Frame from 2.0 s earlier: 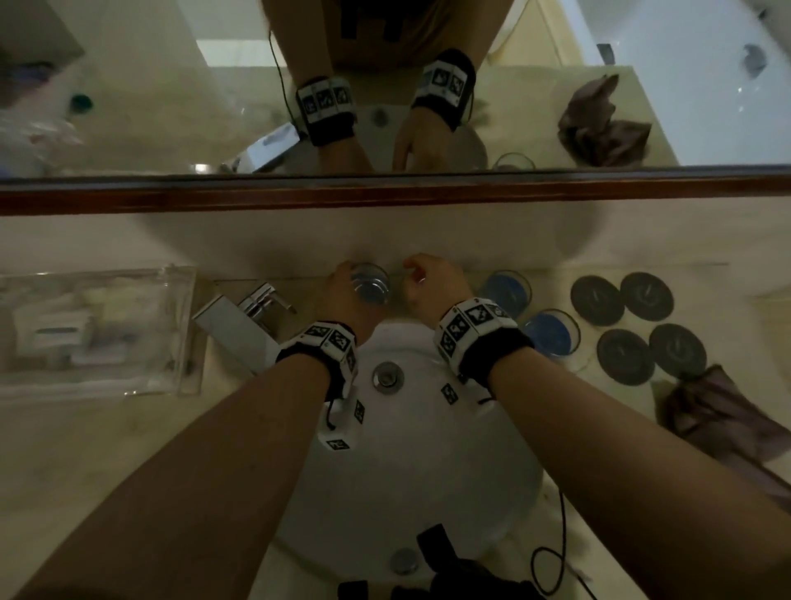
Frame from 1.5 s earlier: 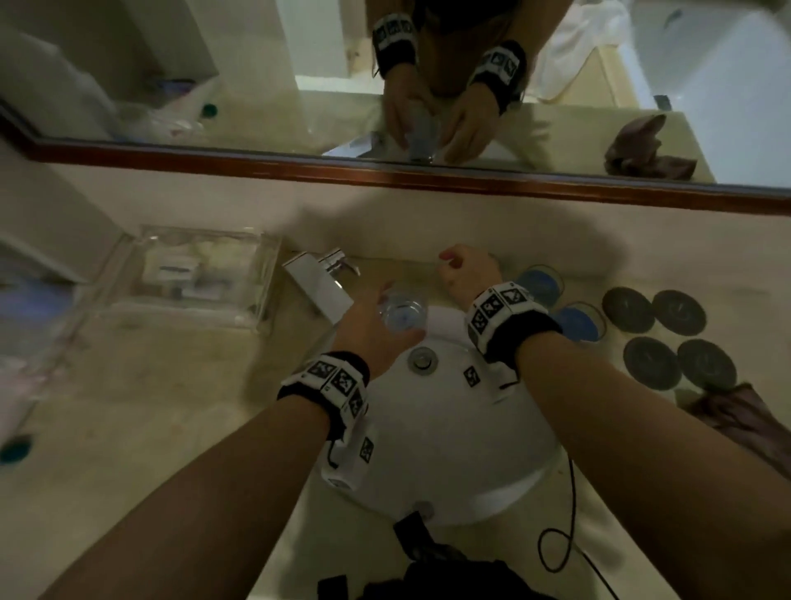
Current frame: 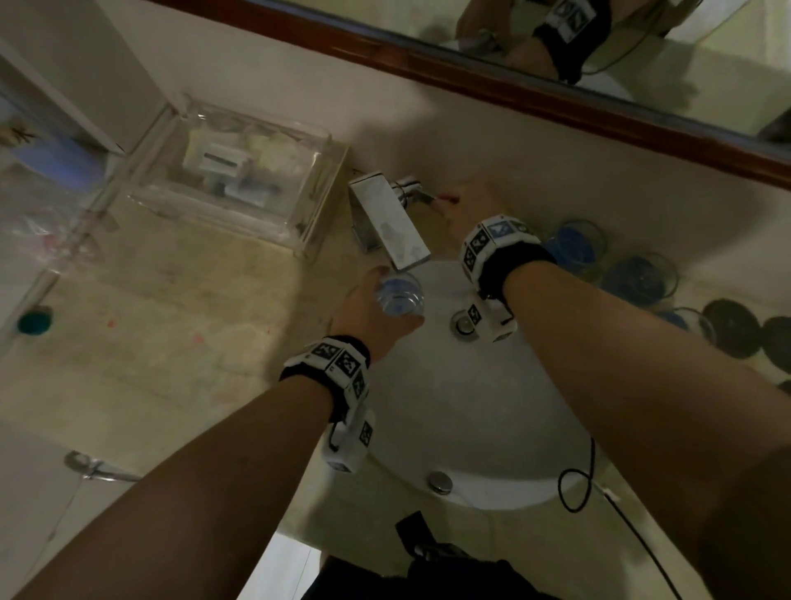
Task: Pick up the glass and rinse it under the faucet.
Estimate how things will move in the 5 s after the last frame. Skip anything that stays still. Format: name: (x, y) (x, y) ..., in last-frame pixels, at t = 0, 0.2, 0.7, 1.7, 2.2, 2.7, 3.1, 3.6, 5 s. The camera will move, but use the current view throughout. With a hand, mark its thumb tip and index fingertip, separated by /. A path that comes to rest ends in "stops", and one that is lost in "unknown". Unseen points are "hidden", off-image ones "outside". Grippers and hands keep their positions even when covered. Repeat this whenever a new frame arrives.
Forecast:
clear drinking glass: (399, 296) (402, 293) (410, 298) (522, 319) (423, 298) (418, 299) (411, 300) stops
left hand: (424, 314)/(384, 267) (424, 312)/(387, 267) (438, 318)/(401, 276) (544, 353)/(518, 294) (456, 326)/(421, 287) (431, 329)/(413, 287) (434, 335)/(419, 286) (403, 293)/(398, 286) (398, 292)/(401, 279)
right hand: (431, 198)/(433, 214) (431, 196)/(437, 213) (455, 233)/(460, 246) (549, 315)/(537, 327) (427, 298)/(429, 307) (417, 291)/(418, 303) (406, 297)/(403, 302) (436, 288)/(427, 294) (413, 299)/(418, 297)

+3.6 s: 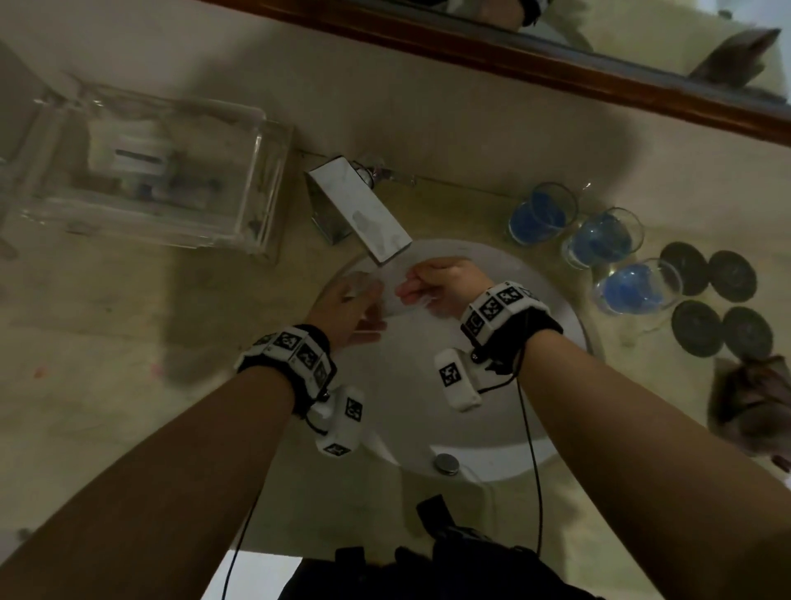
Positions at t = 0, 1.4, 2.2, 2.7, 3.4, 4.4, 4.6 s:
clear drinking glass: (383, 294) (386, 293) (399, 289) (386, 293) (380, 289) stops
left hand: (382, 283)/(373, 275) (377, 283)/(377, 269) (386, 281)/(388, 275) (383, 290)/(379, 273) (388, 289)/(382, 266) (387, 280)/(383, 266) (381, 267)/(379, 260)
right hand: (416, 273)/(408, 281) (395, 289)/(401, 287) (403, 292)/(404, 292) (393, 282)/(394, 294) (390, 275)/(393, 289) (393, 278)/(395, 285) (393, 277)/(397, 279)

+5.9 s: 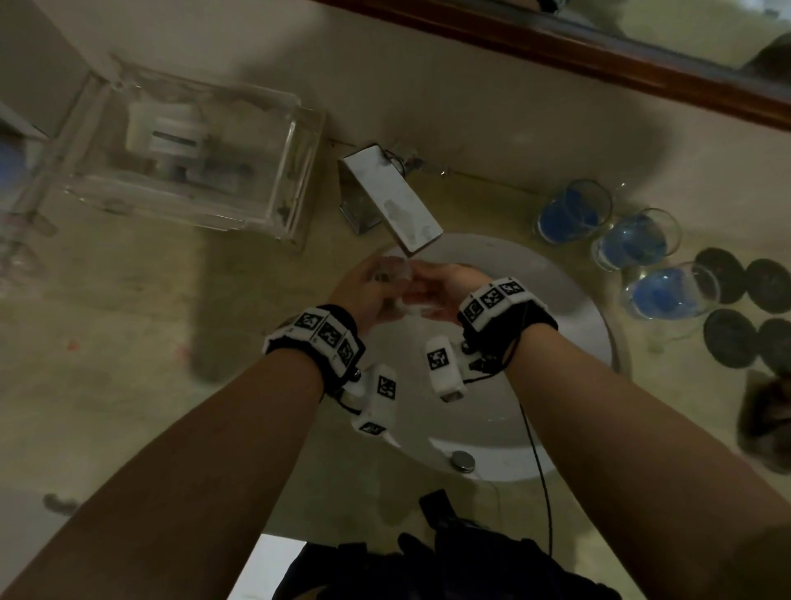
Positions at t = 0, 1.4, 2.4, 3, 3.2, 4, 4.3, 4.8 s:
clear drinking glass: (398, 285) (403, 279) (408, 277) (417, 269) (419, 272) (411, 282) stops
left hand: (410, 282)/(405, 267) (405, 268)/(396, 251) (401, 273)/(397, 256) (415, 255)/(409, 244) (414, 262)/(406, 242) (409, 280)/(407, 257) (411, 280)/(403, 258) (401, 263)/(403, 254)
right hand: (408, 266)/(399, 275) (414, 274)/(407, 274) (420, 259)/(419, 270) (413, 261)/(417, 263) (422, 259)/(423, 270) (422, 269)/(420, 274) (424, 272)/(420, 274) (417, 268)/(418, 270)

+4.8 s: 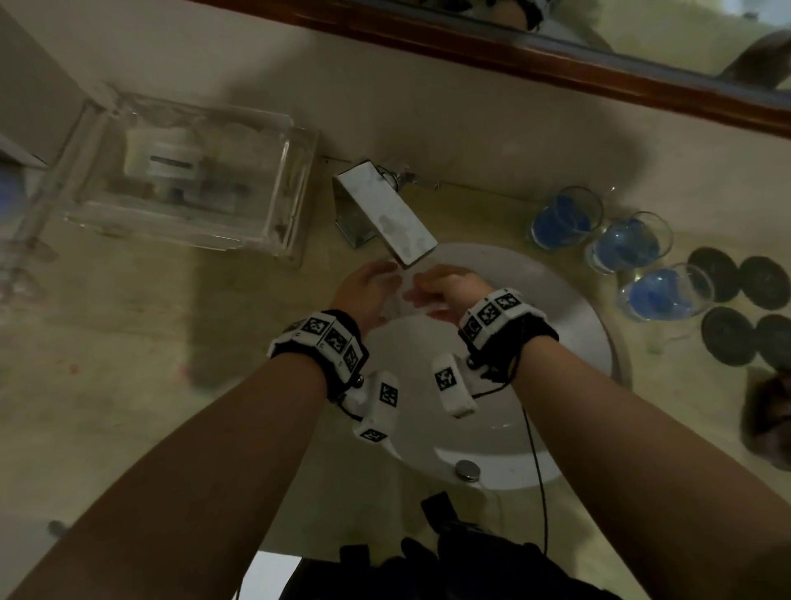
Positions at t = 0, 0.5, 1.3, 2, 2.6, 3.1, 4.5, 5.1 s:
clear drinking glass: (404, 292) (405, 284) (418, 284) (415, 289) (423, 301) (425, 300) (416, 295) (419, 293)
left hand: (398, 275)/(400, 265) (403, 271)/(397, 270) (433, 305)/(416, 304) (416, 287)/(413, 281) (408, 284)/(419, 288) (408, 284)/(420, 285) (429, 297)/(426, 294) (408, 272)/(412, 279)
right hand: (414, 279)/(415, 281) (426, 264)/(423, 261) (423, 276)/(425, 276) (427, 261)/(410, 280) (422, 289)/(426, 275) (424, 270)/(418, 292) (429, 274)/(421, 292) (422, 300)/(421, 269)

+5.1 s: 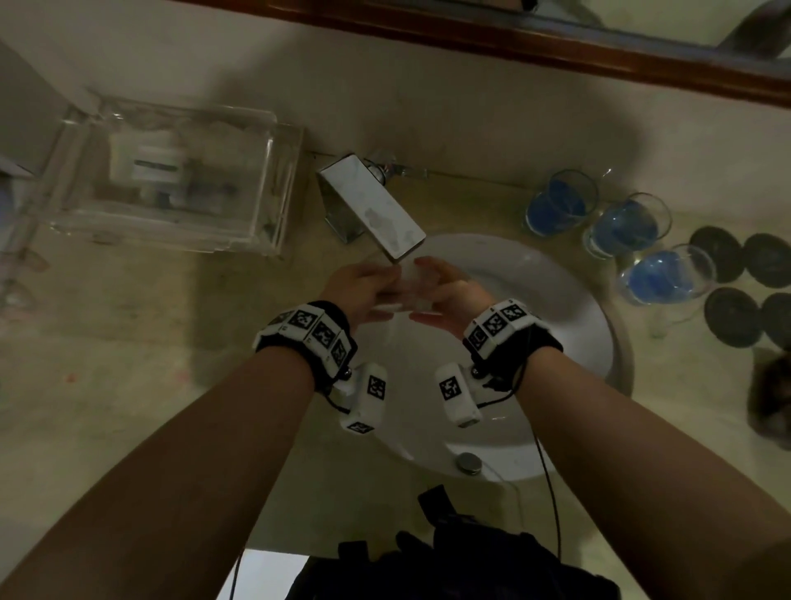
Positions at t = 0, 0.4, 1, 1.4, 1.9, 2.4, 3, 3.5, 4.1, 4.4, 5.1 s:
left hand: (400, 266)/(404, 273) (393, 265)/(401, 272) (409, 281)/(411, 272) (405, 280)/(408, 275) (396, 263)/(404, 264) (412, 280)/(421, 271) (403, 270)/(413, 272) (410, 280)/(412, 279) (400, 269)/(402, 270) (411, 266)/(406, 255) (406, 272)/(393, 253)
right hand: (415, 293)/(413, 263) (414, 294)/(412, 259) (423, 259)/(412, 265) (432, 250)/(412, 267) (421, 275)/(418, 261) (423, 273)/(418, 272) (424, 274)/(416, 269) (422, 282)/(416, 274) (420, 266)/(418, 283) (426, 268)/(416, 287) (419, 270)/(412, 270)

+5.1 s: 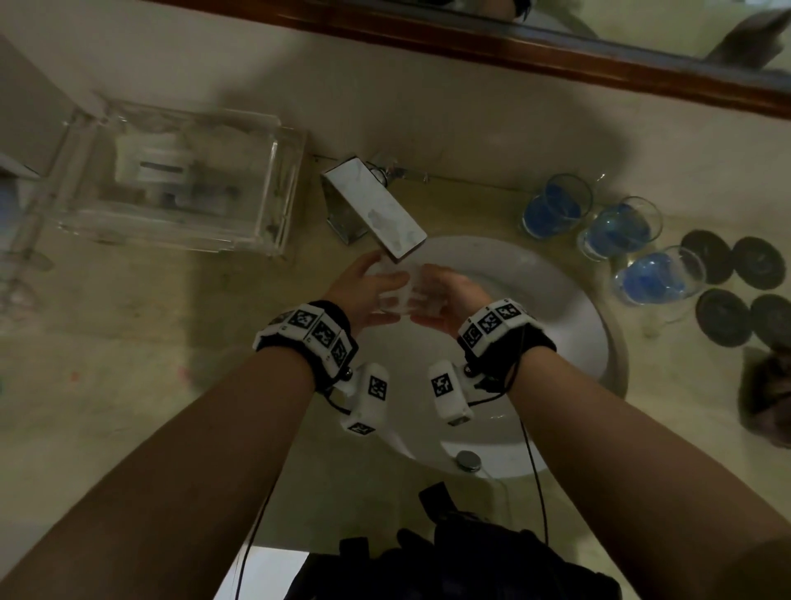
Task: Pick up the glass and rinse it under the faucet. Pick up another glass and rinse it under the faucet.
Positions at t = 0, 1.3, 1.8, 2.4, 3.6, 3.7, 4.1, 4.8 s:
clear drinking glass: (408, 292) (413, 288) (407, 276) (405, 280) (528, 342) (541, 344) (647, 359) (694, 326)
left hand: (407, 272)/(394, 254) (406, 267)/(389, 267) (397, 261)/(373, 257) (389, 258)/(388, 265) (530, 317)/(518, 324) (537, 320)/(521, 322) (667, 340)/(674, 336) (621, 281)/(554, 268)
right hand: (419, 271)/(412, 271) (423, 277)/(422, 261) (434, 213)/(432, 225) (435, 195)/(428, 185) (521, 364)/(542, 318) (531, 364)/(552, 321) (619, 373)/(662, 324) (676, 331)/(727, 319)

